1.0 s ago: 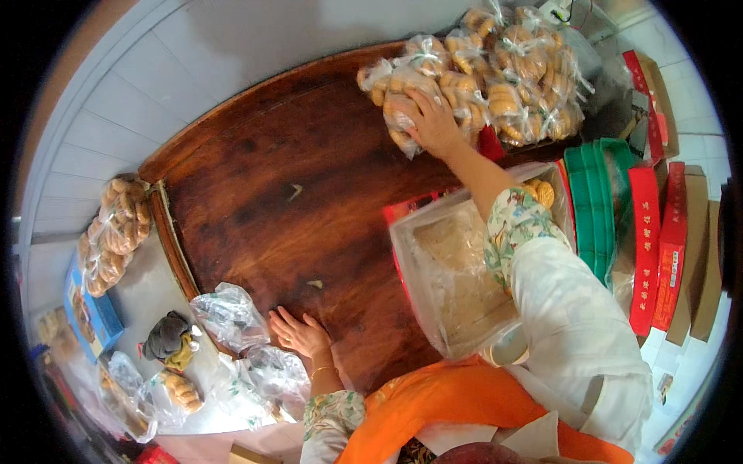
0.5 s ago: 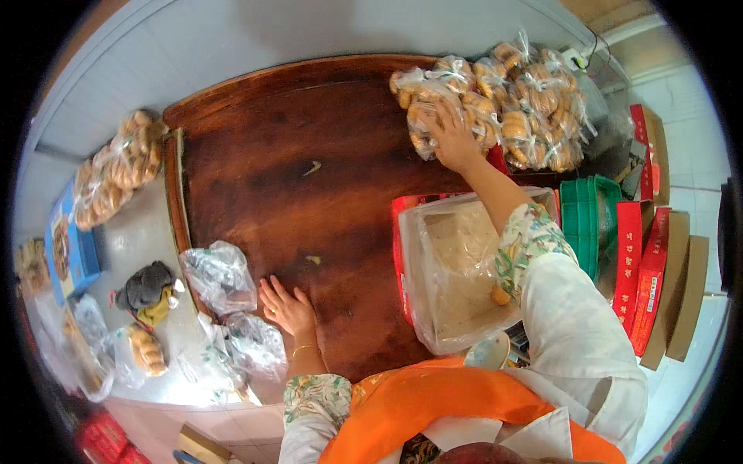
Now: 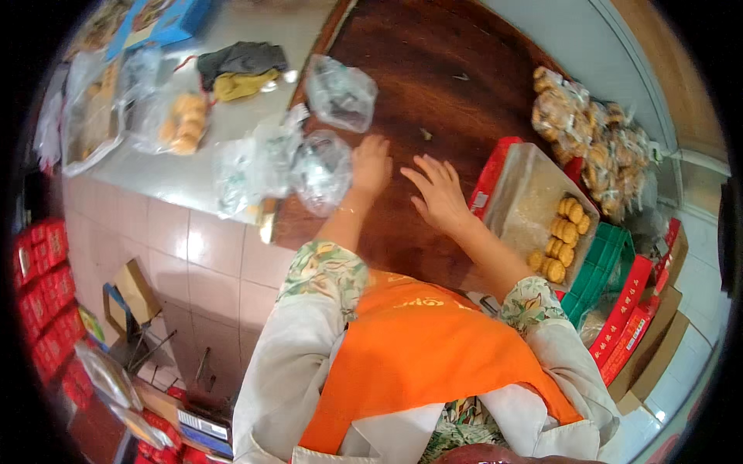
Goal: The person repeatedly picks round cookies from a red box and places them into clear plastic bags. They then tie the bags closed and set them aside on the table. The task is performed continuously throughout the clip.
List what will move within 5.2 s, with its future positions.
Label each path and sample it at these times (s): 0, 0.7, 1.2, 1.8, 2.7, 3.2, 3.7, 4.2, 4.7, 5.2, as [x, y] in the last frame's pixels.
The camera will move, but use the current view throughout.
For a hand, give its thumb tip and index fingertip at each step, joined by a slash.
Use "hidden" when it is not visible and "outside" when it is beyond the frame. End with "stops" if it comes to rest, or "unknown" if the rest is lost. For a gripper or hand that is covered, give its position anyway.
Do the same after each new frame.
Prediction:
clear plastic bag: [341, 93] [361, 99] [422, 191] [409, 206] [396, 200] [406, 199] [419, 204] [427, 209] [438, 203] [432, 198]
stack of round cookies: [564, 230] [564, 230] [564, 230] [564, 230] [549, 226] [549, 228] [547, 229] [440, 204] [399, 195] [415, 179]
left hand: [387, 160]/[386, 140] [341, 143]/[315, 131] [391, 192]/[396, 184] [362, 188]/[360, 184] [352, 186]/[346, 184] [360, 184]/[354, 181] [379, 193]/[359, 168] [384, 194]/[380, 189] [401, 213]/[401, 208] [384, 181]/[380, 172]
right hand: [418, 197]/[409, 170] [384, 120]/[385, 121] [433, 209]/[434, 190] [428, 205]/[431, 197] [559, 227]/[568, 228] [552, 230]/[559, 226] [541, 233]/[559, 220] [447, 222]/[449, 188] [392, 210]/[397, 186] [409, 180]/[407, 176]

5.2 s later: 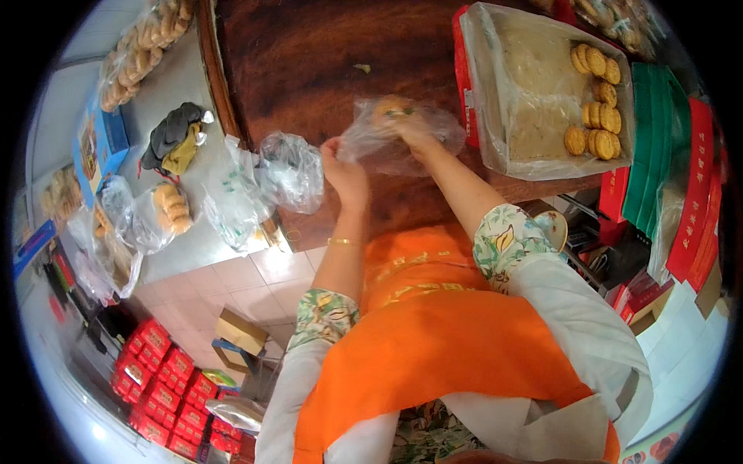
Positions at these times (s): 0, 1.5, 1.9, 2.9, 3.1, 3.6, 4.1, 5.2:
clear plastic bag: [398, 135] [344, 135] [346, 132] [360, 125] [359, 138] [367, 123] [362, 120] [356, 120]
stack of round cookies: [391, 114] [341, 130] [341, 130] [341, 130] [341, 130] [341, 130] [336, 130] [326, 130]
stack of round cookies: [587, 59] [575, 57] [569, 55] [349, 119] [376, 106] [363, 104] [374, 103] [372, 105]
left hand: [346, 145]/[337, 139] [319, 160]/[316, 158] [320, 160]/[320, 161] [322, 153]/[332, 159] [316, 155]/[326, 161] [324, 147]/[312, 131] [374, 112]/[362, 84] [369, 139]/[361, 114]
right hand: [378, 122]/[378, 118] [587, 53]/[577, 56] [567, 42]/[579, 65] [364, 112]/[342, 106] [379, 100]/[373, 91] [353, 112]/[366, 87] [384, 94]/[392, 59] [573, 142]/[572, 125]

